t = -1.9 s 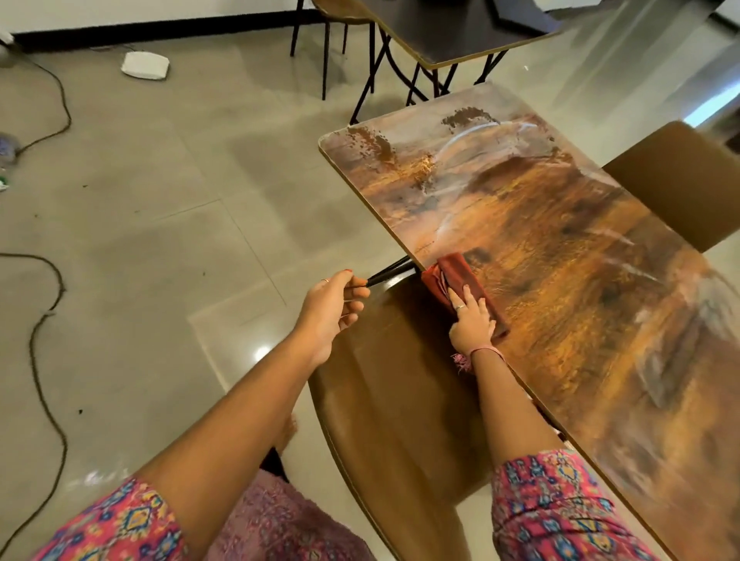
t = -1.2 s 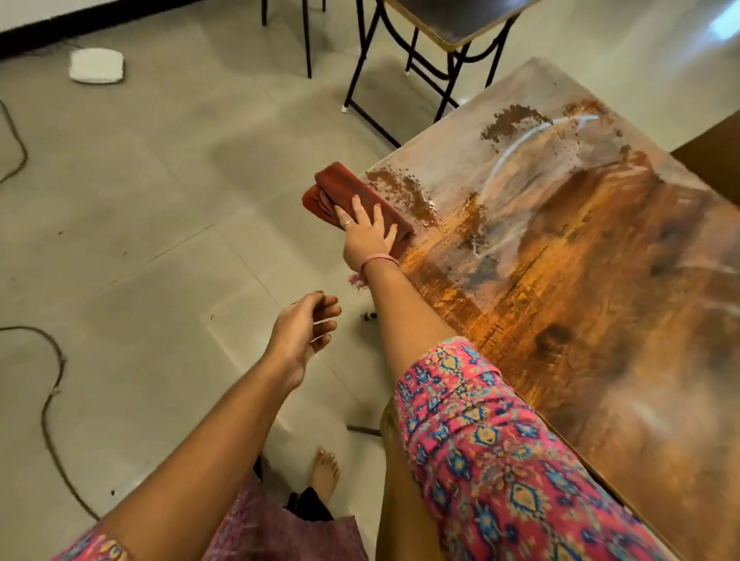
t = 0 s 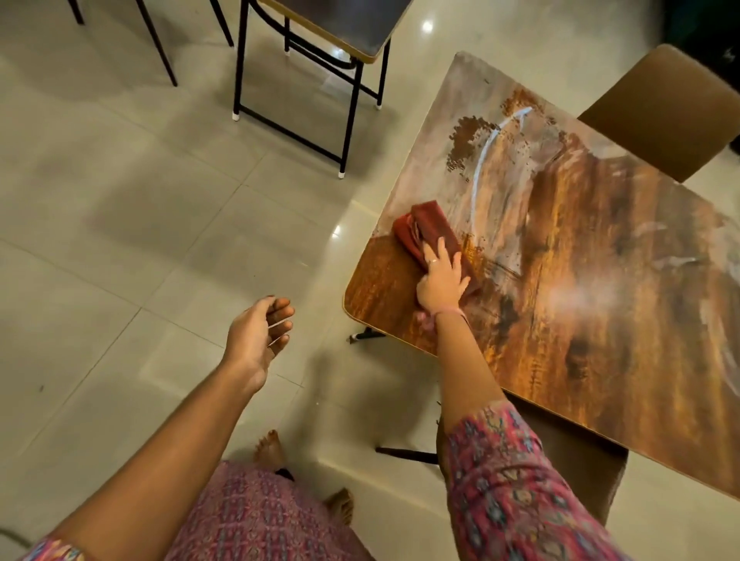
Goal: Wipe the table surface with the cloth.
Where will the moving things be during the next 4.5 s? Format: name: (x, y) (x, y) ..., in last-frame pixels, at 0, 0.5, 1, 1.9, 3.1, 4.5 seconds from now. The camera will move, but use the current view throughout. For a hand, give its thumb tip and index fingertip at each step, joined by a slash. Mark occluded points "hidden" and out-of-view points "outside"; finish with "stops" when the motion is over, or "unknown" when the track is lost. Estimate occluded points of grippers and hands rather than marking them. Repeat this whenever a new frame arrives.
red cloth: (432, 243) (376, 300) (420, 201) (456, 238) (549, 162) (452, 111)
left hand: (274, 298)/(288, 301) (320, 276)/(333, 278) (342, 223)/(353, 226) (374, 199)/(387, 204) (375, 202)/(384, 205) (416, 129)/(421, 139)
right hand: (434, 278)/(426, 241) (382, 335)/(360, 302) (411, 218)/(409, 200) (458, 262)/(446, 244) (539, 175)/(536, 160) (449, 128)/(439, 116)

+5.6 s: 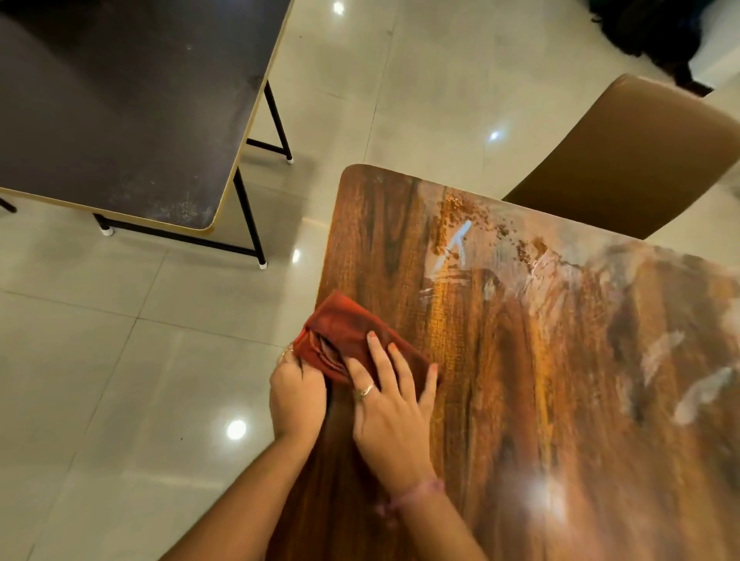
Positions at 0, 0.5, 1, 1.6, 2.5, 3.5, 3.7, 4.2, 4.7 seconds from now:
red cloth: (361, 346) (469, 200) (397, 352) (432, 200) (521, 205) (593, 234) (611, 241) (541, 362) (578, 224)
left hand: (303, 348)/(309, 338) (300, 338)/(315, 357) (302, 337)/(305, 346) (300, 339)/(307, 351) (382, 349)/(398, 331) (467, 351)/(506, 346) (468, 354)/(494, 351) (487, 348)/(521, 348) (480, 352)/(518, 355)
right hand: (357, 398)/(344, 367) (460, 209)/(456, 190) (417, 389)/(399, 368) (436, 225)/(429, 203) (520, 219)/(508, 199) (589, 248)/(583, 228) (601, 246)/(594, 224) (536, 397)/(539, 352) (574, 225)/(568, 207)

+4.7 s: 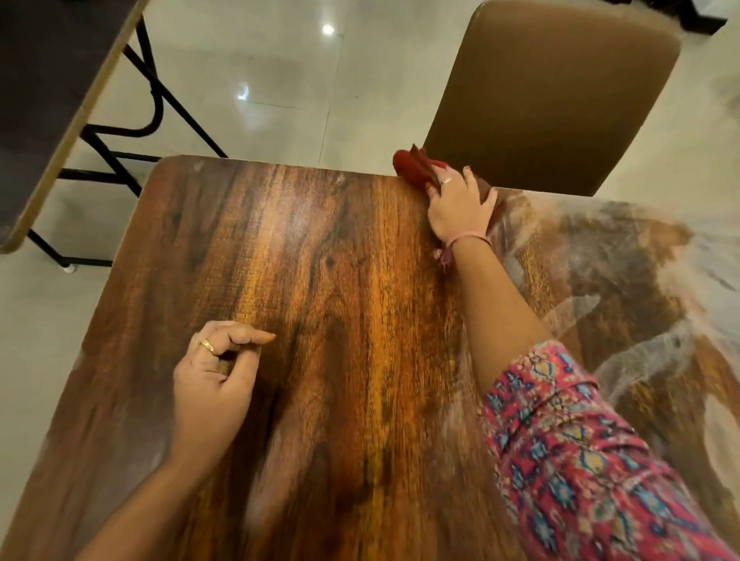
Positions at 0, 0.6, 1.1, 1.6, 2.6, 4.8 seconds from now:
red cloth: (442, 183) (463, 361) (530, 193) (391, 454) (366, 467) hidden
left hand: (255, 344)/(272, 343) (304, 348)/(326, 345) (281, 358)/(301, 358) (271, 362)/(288, 361) (146, 497)/(158, 486) outside
right hand: (432, 184)/(430, 165) (478, 408)/(461, 357) (519, 204)/(511, 178) (404, 513)/(373, 464) (352, 525)/(356, 468) unknown

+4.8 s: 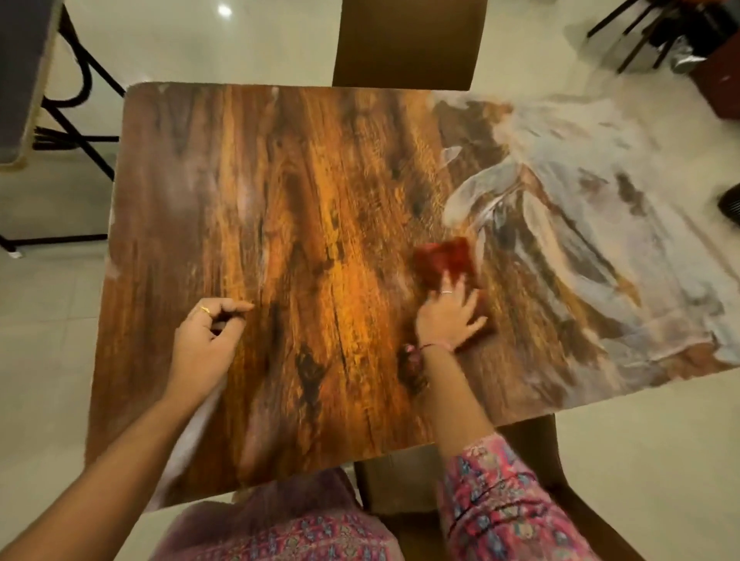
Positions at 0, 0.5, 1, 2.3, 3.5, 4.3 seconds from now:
red cloth: hidden (390, 216) (291, 247) (242, 153) (138, 83) (432, 104)
left hand: (238, 315)/(252, 308) (263, 236)/(276, 223) (235, 253)/(245, 239) (136, 270)/(142, 253) (116, 207)/(120, 190) (261, 202)/(271, 190)

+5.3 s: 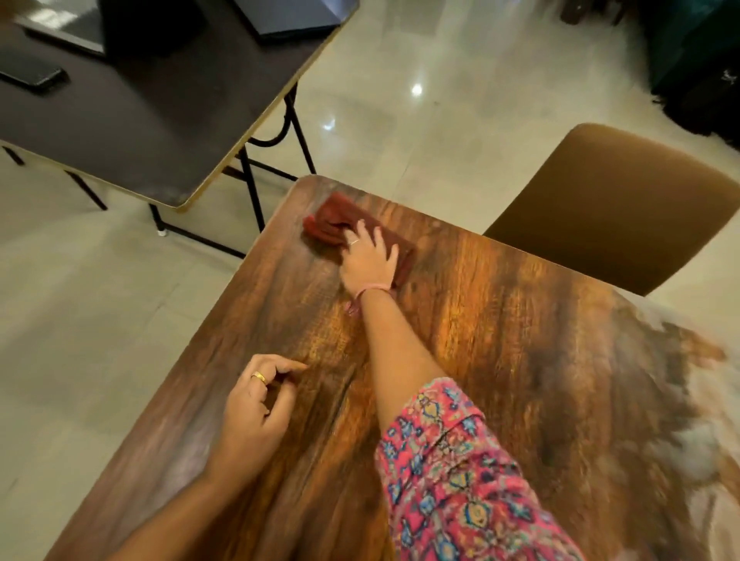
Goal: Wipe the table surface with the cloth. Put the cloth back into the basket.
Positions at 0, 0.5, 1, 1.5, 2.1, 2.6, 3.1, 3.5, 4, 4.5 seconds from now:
red cloth: (356, 236) (246, 413) outside outside outside hidden hidden hidden hidden hidden
left hand: (290, 382)/(309, 371) (191, 467)/(204, 460) outside outside outside unknown
right hand: (344, 249)/(343, 231) (228, 448)/(223, 414) outside outside outside unknown

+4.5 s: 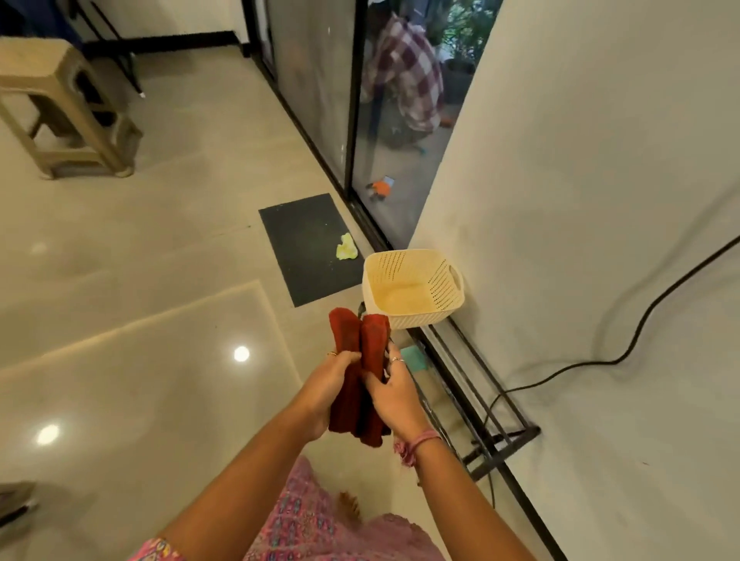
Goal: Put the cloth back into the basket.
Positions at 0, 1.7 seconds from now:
red cloth: (360, 375) (398, 295)
left hand: (359, 353)/(367, 358) (386, 300)/(368, 294)
right hand: (360, 368)/(366, 337) (421, 304)/(432, 293)

